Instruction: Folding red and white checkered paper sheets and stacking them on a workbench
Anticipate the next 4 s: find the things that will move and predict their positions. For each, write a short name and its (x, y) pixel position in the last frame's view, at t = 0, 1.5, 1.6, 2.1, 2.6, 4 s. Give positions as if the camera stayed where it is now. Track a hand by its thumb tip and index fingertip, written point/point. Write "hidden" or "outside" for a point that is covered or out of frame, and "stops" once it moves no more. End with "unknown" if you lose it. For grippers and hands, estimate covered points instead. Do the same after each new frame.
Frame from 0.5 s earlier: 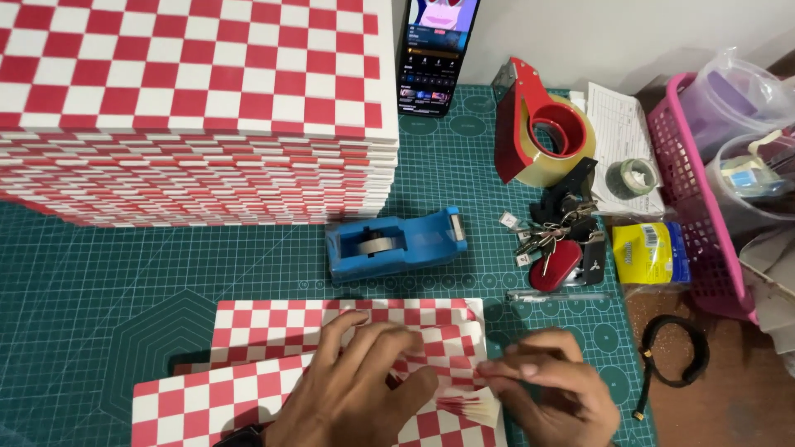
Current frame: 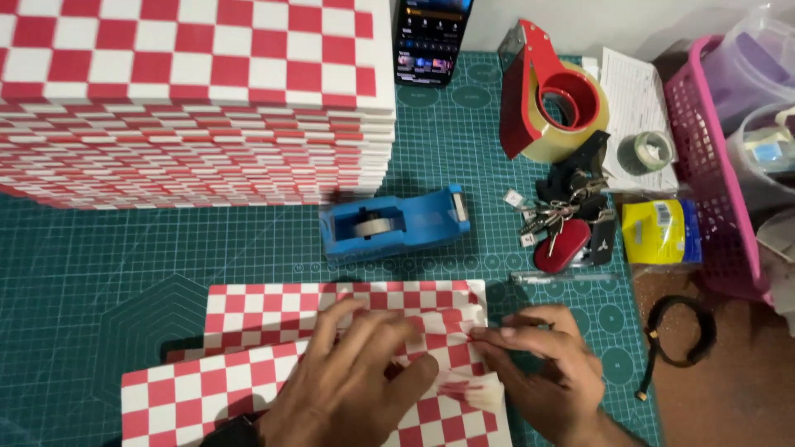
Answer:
bunch of red and white checkered paper sheets: (311, 410) (323, 413) (324, 412) (327, 414) (327, 419) (331, 438)
left hand: (411, 373)/(422, 370) (412, 358)/(426, 367) (419, 366)/(426, 365) (419, 365)/(433, 368) (409, 355)/(424, 371) (429, 375)/(422, 385)
right hand: (477, 357)/(506, 331) (483, 357)/(500, 335) (498, 365)/(517, 348) (484, 359)/(505, 346) (482, 349)/(498, 331) (509, 409)/(531, 386)

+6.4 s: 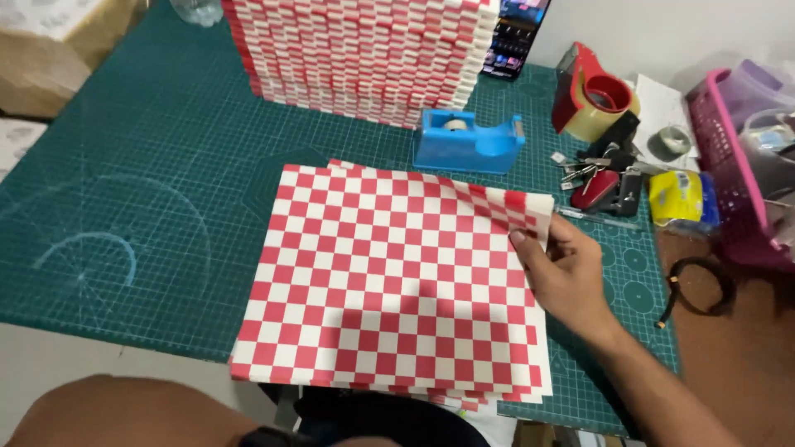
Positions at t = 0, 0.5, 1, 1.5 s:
right hand: (521, 237)/(514, 219) (515, 240)/(507, 217) (519, 238)/(510, 220) (539, 243)/(536, 232)

